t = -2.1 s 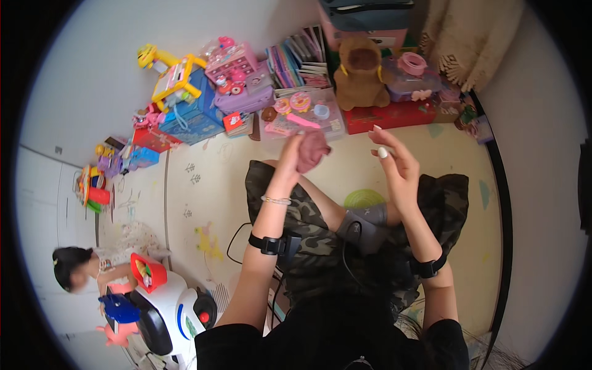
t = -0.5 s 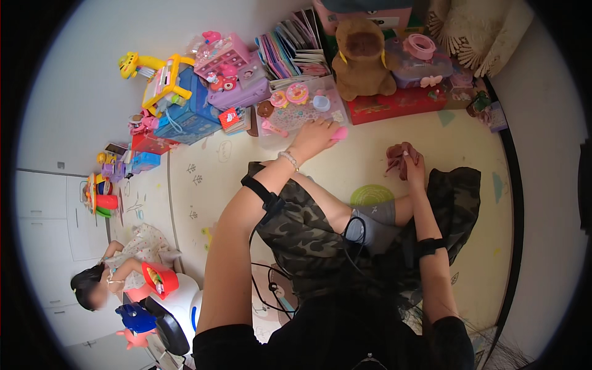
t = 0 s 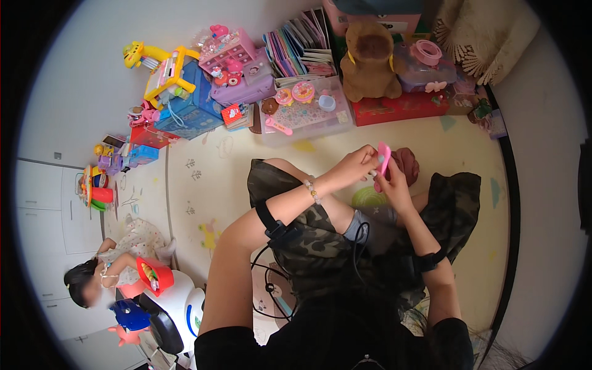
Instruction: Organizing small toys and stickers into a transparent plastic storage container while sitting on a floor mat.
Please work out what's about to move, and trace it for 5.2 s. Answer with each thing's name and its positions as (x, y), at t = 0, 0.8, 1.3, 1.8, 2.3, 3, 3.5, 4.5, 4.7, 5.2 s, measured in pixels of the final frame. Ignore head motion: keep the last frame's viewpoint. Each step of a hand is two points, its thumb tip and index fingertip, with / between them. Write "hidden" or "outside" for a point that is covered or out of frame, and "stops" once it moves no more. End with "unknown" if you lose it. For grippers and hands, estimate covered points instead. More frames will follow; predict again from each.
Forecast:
long pink toy stick: (384, 158) (418, 144) (420, 141) (418, 139) (421, 142) (425, 144) stops
small blue toy cup: (327, 103) (341, 113) (385, 137) stops
small pink toy utensil: (278, 126) (278, 126) (278, 126) (278, 126) (278, 126) (278, 126) (279, 127) (379, 127) (410, 140) (406, 146)
left hand: (377, 159)/(375, 155) (335, 123)/(343, 108) (383, 148)/(385, 139) (341, 114)/(337, 97) (322, 98)/(313, 80) (410, 146)/(406, 123) (269, 129)/(276, 117) (365, 136)/(369, 124) (400, 148)/(402, 137) (325, 107)/(322, 97)
right hand: (375, 171)/(380, 152) (424, 150)/(435, 140) (421, 144)/(424, 137) (420, 143)/(421, 136) (420, 145)/(421, 138) (406, 149)/(414, 126) (436, 147)/(450, 140) (413, 139)/(415, 127) (407, 142)/(403, 133) (415, 148)/(415, 142)

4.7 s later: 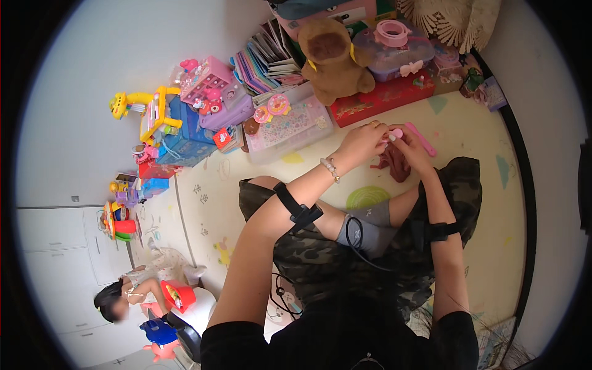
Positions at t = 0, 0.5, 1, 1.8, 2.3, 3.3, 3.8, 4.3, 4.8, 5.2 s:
pink toy donut: (263, 114) (263, 114) (263, 114) (263, 114) (263, 114) (263, 114) (277, 109) (292, 104) (241, 108) (241, 191)
left hand: (385, 144)/(386, 133) (308, 113)/(305, 104) (306, 111)/(310, 107) (308, 116)/(312, 113) (387, 102)/(390, 101) (314, 131)/(317, 120) (287, 119)/(272, 92) (301, 118)/(289, 97) (250, 117)/(235, 103) (250, 195)/(235, 186)
right hand: (392, 136)/(388, 128) (408, 138)/(408, 132) (405, 143)/(407, 138) (405, 141)/(407, 138) (397, 145)/(402, 144) (409, 141)/(412, 134) (409, 140)/(410, 133) (407, 141)/(409, 134) (412, 141)/(413, 135) (383, 140)/(379, 130)

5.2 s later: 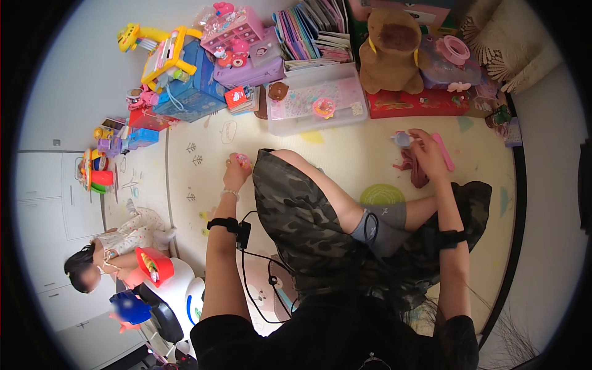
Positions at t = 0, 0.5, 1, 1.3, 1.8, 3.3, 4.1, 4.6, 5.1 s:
pink and orange toy donut: (324, 107) (325, 107) (301, 112) (247, 138) (258, 146) (261, 144) (261, 144) hidden hidden
brown bear toy cookie: (278, 91) (277, 92) (254, 108) (233, 141) hidden (237, 147) stops
clear plastic box with stickers: (316, 100) (316, 100) (316, 100) (316, 100) (316, 100) (267, 54) (291, 33) (364, 163) (287, 153)
left hand: (249, 167)/(233, 154) (280, 114)/(273, 89) (261, 115)/(255, 100) (239, 145)/(230, 134) (252, 111)/(247, 106) (161, 90)/(201, 79) (186, 76)/(249, 88) (294, 177)/(282, 128) (221, 184)/(229, 168)
right hand: (411, 143)/(409, 132) (328, 119)/(327, 93) (304, 125)/(303, 100) (261, 146)/(247, 132) (270, 149)/(259, 141) (415, 106)/(439, 38) unknown

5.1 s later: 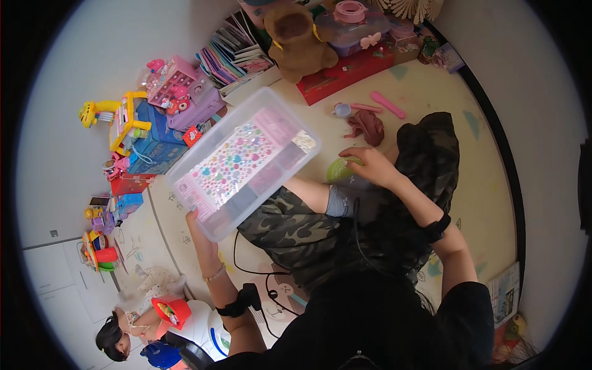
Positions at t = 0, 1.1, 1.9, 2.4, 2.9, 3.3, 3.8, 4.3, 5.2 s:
pink cloth: (367, 126) (234, 135) (279, 103) (204, 211) (295, 124) (217, 220) (276, 160) (349, 91) (228, 236)
clear plastic box with stickers: (244, 164) (279, 162) (268, 170) (260, 157) (259, 165) (258, 155) (257, 160) (264, 172) (317, 182)
left hand: (194, 207)/(200, 193) (236, 200)/(225, 181) (238, 207)/(229, 188) (225, 212)/(223, 193) (227, 214)/(223, 196) (229, 220)/(228, 201) (224, 214)/(224, 195) (245, 233)/(218, 210) (291, 249)/(267, 220)
right hand: (349, 162)/(343, 152) (257, 151)/(240, 132) (294, 128)/(279, 109) (240, 219)/(216, 209) (316, 143)/(300, 127) (258, 231)/(232, 222) (305, 168)/(284, 154) (360, 98)/(348, 79) (275, 233)/(249, 238)

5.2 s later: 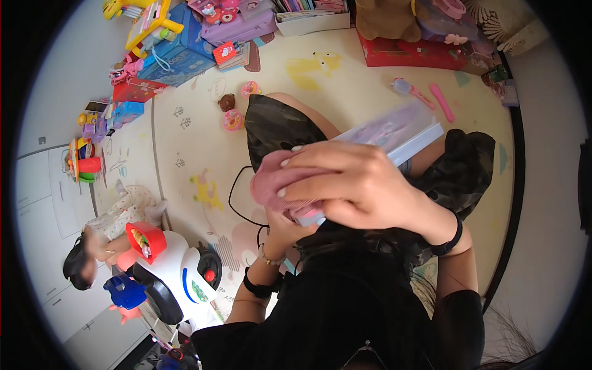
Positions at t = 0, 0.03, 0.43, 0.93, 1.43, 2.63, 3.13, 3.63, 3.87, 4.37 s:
pink cloth: (278, 182) (285, 175) (406, 111) (430, 107) (426, 71) (379, 68) (386, 115) (408, 109) (421, 106) (451, 99)
clear plastic box with stickers: (375, 148) (372, 151) (354, 168) (360, 159) (337, 139) (310, 73) (321, 65) (370, 81) (345, 99) (348, 103)
left hand: (327, 213)/(309, 171) (326, 215)/(303, 170) (324, 213)/(284, 160) (311, 202)/(274, 152) (241, 163)/(258, 140) (265, 146)/(286, 125) (289, 135)/(283, 115) (289, 135)/(298, 102) (291, 105)/(303, 89) (274, 96)/(299, 82)
right hand: (331, 193)/(297, 190) (343, 183)/(309, 180) (429, 117)/(408, 104) (445, 117)/(431, 95) (440, 108)/(425, 70) (381, 119)/(375, 87) (388, 135)/(390, 101) (418, 123)/(412, 90) (416, 119)/(404, 87) (451, 131)/(445, 97)

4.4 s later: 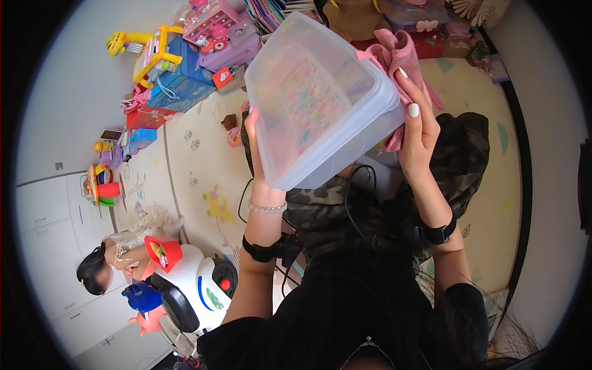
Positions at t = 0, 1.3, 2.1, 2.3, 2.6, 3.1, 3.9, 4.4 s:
pink cloth: (400, 74) (379, 157) (354, 168) (345, 170) (342, 167) (267, 161) (269, 127) (300, 179)
clear plastic box with stickers: (319, 104) (295, 92) (263, 125) (255, 145) (251, 149) (250, 144) (262, 151) (268, 145)
left hand: (252, 107)/(276, 93) (254, 122)/(268, 106) (261, 154)/(212, 132) (250, 177)/(209, 160) (248, 187)/(214, 177) (261, 193)/(222, 173) (258, 188)/(232, 169) (247, 171)/(241, 156)
right hand: (407, 104)/(394, 75) (393, 120)/(372, 99) (329, 181)/(345, 128) (320, 196)/(316, 166) (314, 209)/(297, 194) (278, 192)/(246, 174) (269, 168)/(237, 158) (312, 230)/(294, 230)

